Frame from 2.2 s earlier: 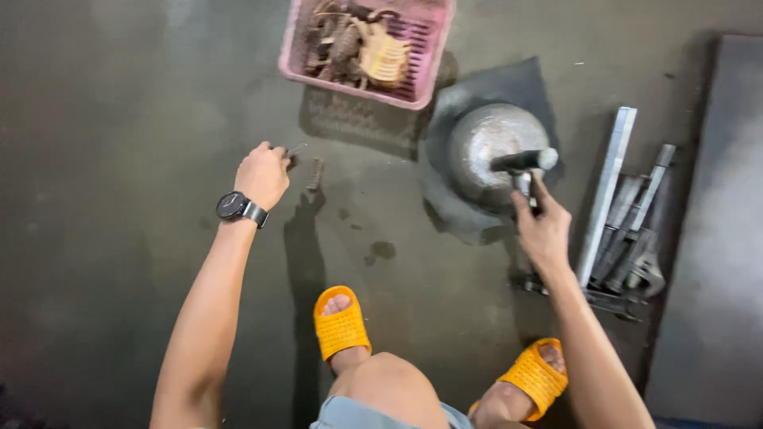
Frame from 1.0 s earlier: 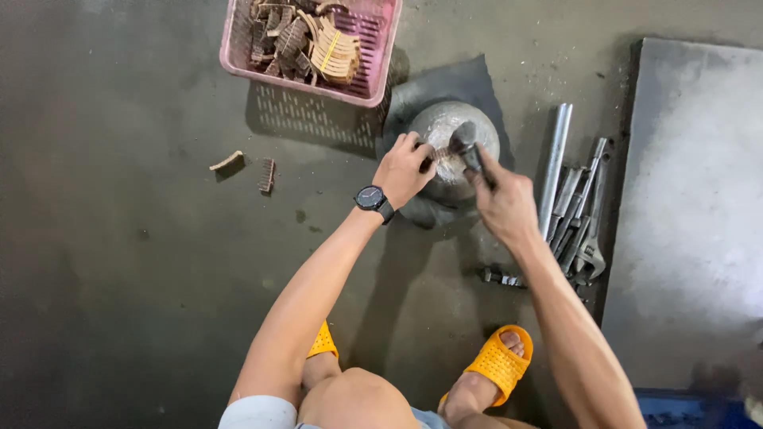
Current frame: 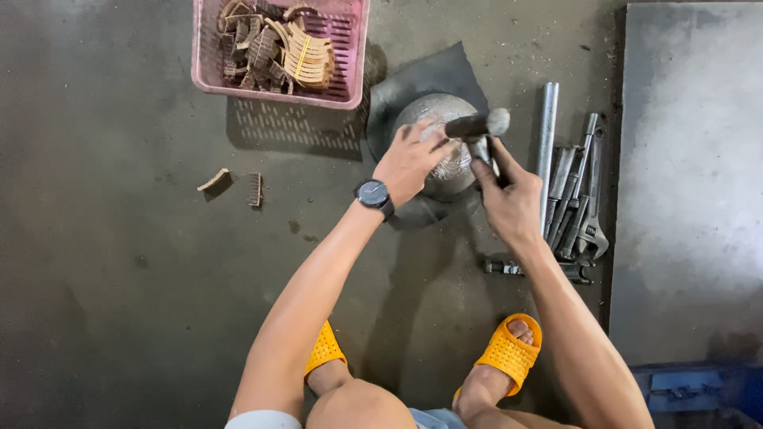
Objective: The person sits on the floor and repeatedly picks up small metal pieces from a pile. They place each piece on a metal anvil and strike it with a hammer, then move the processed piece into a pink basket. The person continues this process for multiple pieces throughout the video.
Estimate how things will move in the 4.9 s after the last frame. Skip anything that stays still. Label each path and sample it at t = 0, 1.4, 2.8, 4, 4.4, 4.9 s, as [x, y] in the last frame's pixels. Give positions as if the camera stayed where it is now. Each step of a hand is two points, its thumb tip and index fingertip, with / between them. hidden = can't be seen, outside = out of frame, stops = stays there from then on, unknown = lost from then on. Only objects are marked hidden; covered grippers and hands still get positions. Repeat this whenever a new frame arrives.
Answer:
steel hammer: [478, 135] [445, 149] [483, 139] [456, 142] [457, 141] [464, 149]
curved ribbed metal piece: [442, 141] [411, 142] hidden hidden hidden hidden
curved ribbed metal piece: [215, 181] [215, 181] [427, 153] [420, 152] [422, 156] [426, 149]
left hand: [422, 158]/[451, 140] [401, 154]/[396, 139] [421, 160]/[417, 147] [411, 160]/[404, 149] [417, 168]/[412, 153] [420, 162]/[419, 141]
right hand: [476, 171]/[489, 138] [446, 172]/[456, 144] [479, 163]/[475, 159] [458, 174]/[467, 143] [458, 177]/[468, 146] [466, 174]/[480, 147]

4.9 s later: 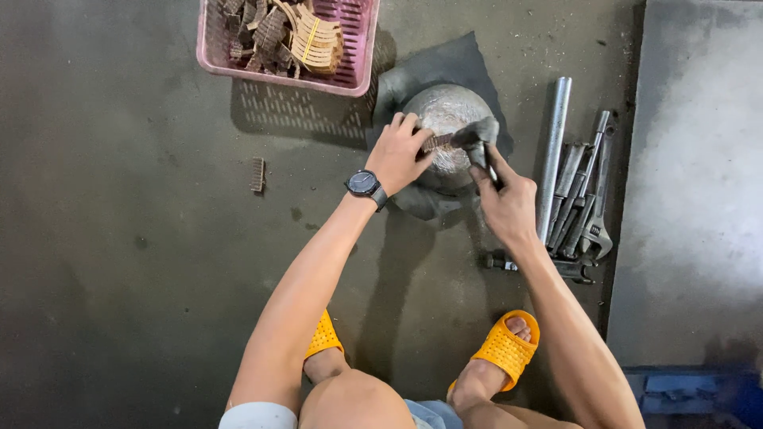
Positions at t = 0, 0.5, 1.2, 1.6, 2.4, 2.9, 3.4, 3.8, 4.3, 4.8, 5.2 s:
steel hammer: [476, 143] [459, 141] [470, 153] [464, 149] [469, 135] [451, 139] [463, 137] [505, 134] [474, 134] stops
curved ribbed metal piece: [436, 142] [428, 139] outside stops
curved ribbed metal piece: [259, 175] [259, 175] [259, 175] [277, 158] [429, 133] [423, 138] [434, 134] [443, 140] [435, 136] stops
left hand: [430, 155]/[430, 134] [425, 150]/[422, 135] [217, 145]/[193, 137] [288, 168]/[278, 161] [424, 145]/[416, 135] [421, 148]/[414, 138] [432, 160]/[421, 144] [434, 150]/[436, 136] [425, 147]/[421, 136] stops
right hand: [477, 169]/[493, 141] [459, 170]/[469, 137] [468, 176]/[485, 147] [466, 172]/[479, 149] [465, 158]/[477, 127] [455, 163]/[461, 127] [465, 166]/[477, 133] [498, 161]/[516, 134] [469, 161]/[487, 129] [465, 165]/[468, 145] [466, 161]/[475, 133]

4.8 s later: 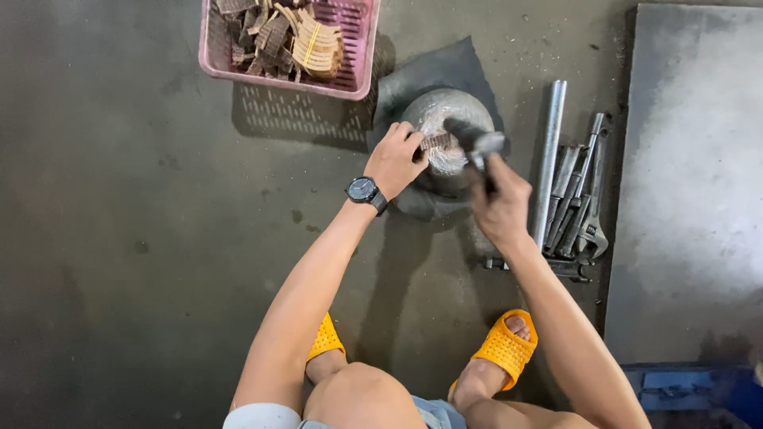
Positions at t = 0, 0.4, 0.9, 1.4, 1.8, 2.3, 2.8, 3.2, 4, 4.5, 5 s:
steel hammer: [476, 145] [473, 143] [483, 153] [477, 147] [460, 153] [479, 177] [691, 196] outside hidden hidden hidden
round metal anvil: [447, 138] [447, 138] [447, 138] [447, 138] [447, 138] [447, 138] [447, 138] [447, 138] [447, 138] [441, 149] [430, 157]
black rubber mat: [438, 74] [438, 74] [438, 74] [438, 74] [438, 74] [438, 74] [438, 74] [438, 74] [438, 74] [439, 90] [423, 95]
curved ribbed metal piece: [435, 142] [435, 144] [419, 117] [432, 147] [416, 138] hidden hidden hidden hidden hidden hidden
left hand: [424, 151]/[422, 137] [425, 153]/[420, 142] [420, 136]/[436, 126] [429, 156]/[424, 144] [415, 147]/[409, 133] [339, 105]/[307, 73] [447, 161]/[461, 121] [334, 143]/[348, 121] [366, 185]/[359, 166] [411, 109]/[415, 67] [397, 110]/[383, 111]
right hand: [468, 170]/[470, 150] [468, 166]/[477, 138] [479, 174]/[492, 154] [476, 176]/[494, 147] [466, 180]/[476, 152] [467, 193]/[484, 172] [603, 217]/[604, 217] [746, 299]/[740, 302] [502, 172]/[494, 169] [473, 143]/[484, 163] [490, 136]/[476, 158]

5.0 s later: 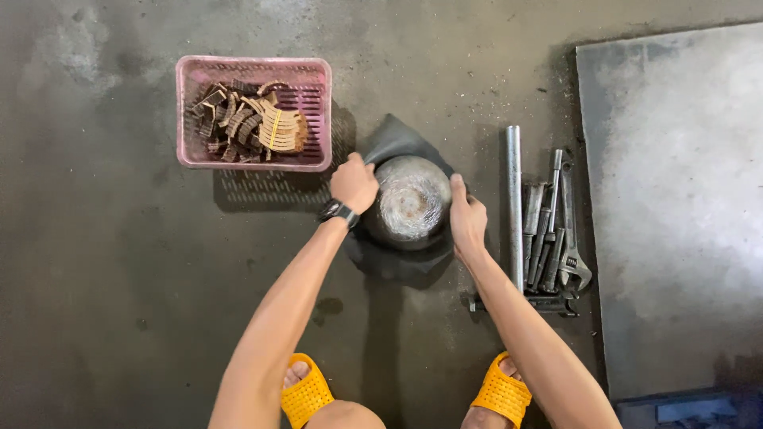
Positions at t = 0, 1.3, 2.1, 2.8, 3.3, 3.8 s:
round metal anvil: [409, 203] [272, 268] [487, 207] [437, 212] [397, 236] [397, 236]
black rubber mat: [399, 145] [263, 214] [251, 269] [379, 223] [426, 281] [426, 281]
pink plastic basket of metal pieces: [254, 113] [254, 113] [254, 113] [254, 113] [265, 100] [270, 97]
left hand: [373, 165]/[361, 167] [219, 232]/[201, 230] [203, 262]/[207, 253] [348, 212]/[343, 207] [279, 145]/[282, 155] [260, 154]/[261, 139]
right hand: [459, 178]/[453, 198] [305, 288]/[300, 247] [480, 238]/[520, 210] [472, 214]/[492, 182] [465, 222]/[478, 197] [492, 241]/[499, 212]

